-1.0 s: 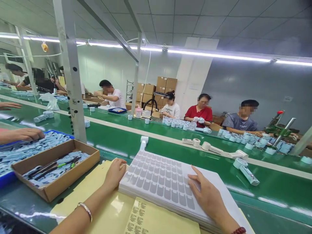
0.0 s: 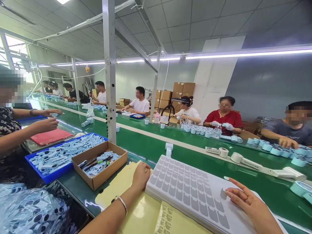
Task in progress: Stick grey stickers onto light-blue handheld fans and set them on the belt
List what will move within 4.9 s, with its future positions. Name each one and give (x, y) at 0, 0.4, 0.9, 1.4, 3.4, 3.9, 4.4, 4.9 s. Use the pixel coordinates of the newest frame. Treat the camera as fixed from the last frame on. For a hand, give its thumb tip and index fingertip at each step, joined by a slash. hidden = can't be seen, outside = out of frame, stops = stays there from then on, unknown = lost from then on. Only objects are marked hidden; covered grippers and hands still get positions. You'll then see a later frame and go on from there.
light-blue handheld fan: hidden (118, 131) (118, 131) (118, 131) hidden (142, 124) (162, 168) (174, 188)
grey sticker: (223, 194) (222, 193) (223, 194) (223, 193) hidden hidden (227, 198) (208, 202)

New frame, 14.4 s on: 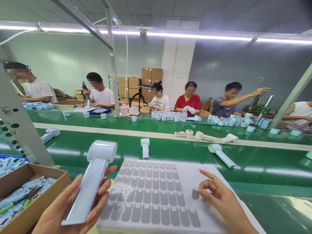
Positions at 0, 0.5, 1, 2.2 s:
light-blue handheld fan: (92, 182) (109, 223) (109, 225) (110, 228)
grey sticker: (195, 194) outside outside outside
left hand: (94, 178)/(106, 163) (111, 218)/(121, 196) (116, 209)/(121, 199) (114, 213)/(119, 204)

